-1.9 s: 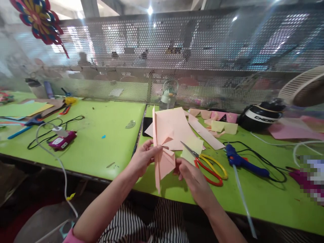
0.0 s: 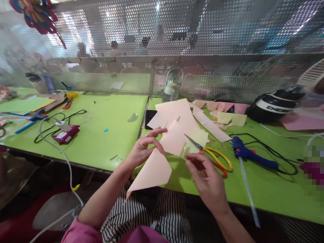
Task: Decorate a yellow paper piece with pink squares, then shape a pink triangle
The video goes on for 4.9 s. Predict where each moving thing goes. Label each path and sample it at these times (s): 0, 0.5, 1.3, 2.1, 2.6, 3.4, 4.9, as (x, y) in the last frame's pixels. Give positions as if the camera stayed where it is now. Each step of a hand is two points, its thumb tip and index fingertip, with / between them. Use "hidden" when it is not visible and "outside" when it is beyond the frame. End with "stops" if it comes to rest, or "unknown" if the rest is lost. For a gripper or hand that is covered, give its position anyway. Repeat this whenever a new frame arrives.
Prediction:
folded pink paper triangle: (162, 154) (163, 151) (161, 172) (170, 154) (171, 164) (158, 155) (158, 159)
left hand: (164, 149)/(163, 152) (162, 147)/(161, 151) (156, 165)/(158, 171) (166, 158)/(164, 156) (168, 167)/(165, 165) (158, 148)/(156, 151) (159, 154)/(161, 155)
right hand: (186, 162)/(185, 157) (175, 172)/(172, 169) (184, 173)/(180, 179) (212, 166)/(202, 156) (192, 155)/(190, 152) (191, 159)/(191, 151) (182, 159)/(181, 169)

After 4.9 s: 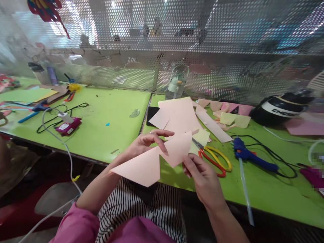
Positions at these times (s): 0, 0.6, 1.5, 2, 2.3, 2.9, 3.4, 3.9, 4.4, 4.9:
folded pink paper triangle: (159, 155) (166, 150) (165, 156) stops
left hand: (161, 150)/(163, 151) (164, 148)/(166, 146) (157, 159)/(157, 160) (157, 161)/(159, 158) (156, 160)/(158, 159) (158, 162)/(157, 163) (160, 163)/(160, 165) (159, 161)/(156, 163) (159, 161)/(154, 162) (157, 160)/(153, 161)
right hand: (183, 156)/(182, 166) (179, 163)/(179, 165) (163, 162)/(166, 157) (164, 159)/(167, 155) (167, 161)/(168, 156) (165, 161)/(166, 157) (167, 164)/(168, 165) (166, 159)/(170, 167) stops

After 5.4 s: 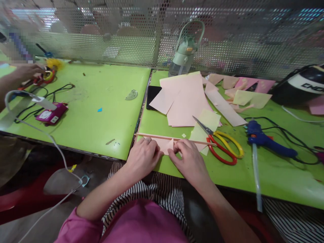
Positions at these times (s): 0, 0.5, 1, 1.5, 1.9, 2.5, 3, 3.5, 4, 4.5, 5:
left hand: (160, 150)/(155, 151) (160, 149)/(159, 150) (154, 159)/(161, 153) (161, 167)/(163, 154) (163, 169)/(163, 154) (165, 172)/(161, 153) (174, 177)/(168, 153) (171, 180)/(163, 154) (172, 178)/(166, 154) (183, 181)/(174, 153) (181, 180)/(173, 154)
right hand: (171, 147)/(175, 154) (170, 147)/(175, 144) (170, 147)/(173, 144) (171, 146)/(172, 143) (171, 146)/(172, 143) (171, 147)/(170, 143) (171, 147)/(170, 142) (171, 147)/(170, 143) (185, 151)/(181, 148) (183, 155)/(182, 151) (182, 153)/(183, 151)

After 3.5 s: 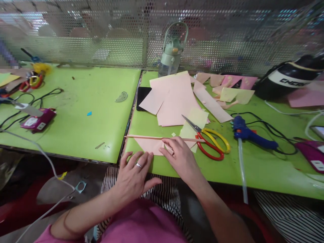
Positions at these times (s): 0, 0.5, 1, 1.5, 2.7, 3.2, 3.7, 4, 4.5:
folded pink paper triangle: (161, 144) (161, 144) (162, 143) (163, 143) (161, 145) (160, 150) (162, 156) stops
left hand: (160, 178)/(153, 154) (162, 176)/(156, 154) (172, 178)/(163, 152) (171, 178)/(163, 152) (129, 139)/(131, 131) (136, 185)/(143, 174) (149, 179)/(160, 175) (151, 179)/(160, 178) (152, 172)/(159, 172)
right hand: (161, 146)/(160, 142) (173, 149)/(170, 146) (172, 153)/(171, 149) (171, 151)/(172, 149) (175, 151)/(173, 148) (154, 172)/(155, 163) (170, 177)/(164, 172) (172, 175)/(168, 173) (172, 173)/(168, 171)

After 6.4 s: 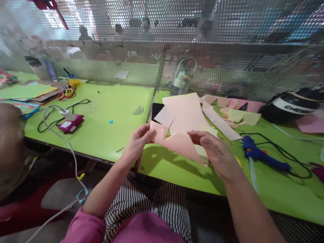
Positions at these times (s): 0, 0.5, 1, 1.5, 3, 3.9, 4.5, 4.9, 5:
folded pink paper triangle: (172, 142) (173, 147) (173, 149) (173, 149) (168, 158) (168, 159) (163, 158) stops
left hand: (156, 129)/(157, 126) (157, 135)/(157, 131) (157, 136)/(156, 132) (153, 151)/(157, 147) (160, 171)/(169, 166) (159, 172)/(168, 166) (150, 167)/(154, 166) (158, 174)/(163, 167) (162, 176)/(166, 166)
right hand: (194, 137)/(187, 134) (186, 146)/(185, 149) (185, 144)/(183, 147) (190, 152)/(186, 153) (178, 176)/(171, 167) (190, 173)/(183, 166) (168, 166)/(164, 164) (177, 167)/(176, 165) (178, 170)/(176, 168)

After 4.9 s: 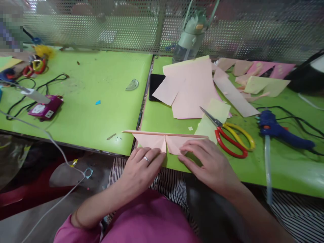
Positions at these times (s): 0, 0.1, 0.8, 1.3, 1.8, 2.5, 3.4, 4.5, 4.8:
folded pink paper triangle: (165, 142) (165, 141) (167, 140) (159, 140) (156, 140) (156, 140) (156, 140) (169, 140) (169, 140)
left hand: (159, 161)/(165, 153) (164, 162)/(168, 152) (176, 175)/(174, 153) (159, 166)/(157, 151) (158, 166)/(159, 152) (161, 172)/(159, 153) (166, 181)/(160, 152) (163, 156)/(174, 149) (162, 155)/(173, 148)
right hand: (182, 153)/(181, 151) (183, 155)/(180, 153) (186, 154)/(173, 149) (165, 146)/(161, 145) (160, 147)/(160, 146) (159, 144)/(161, 145) (158, 144)/(161, 146) (183, 159)/(173, 152) (186, 160)/(173, 152)

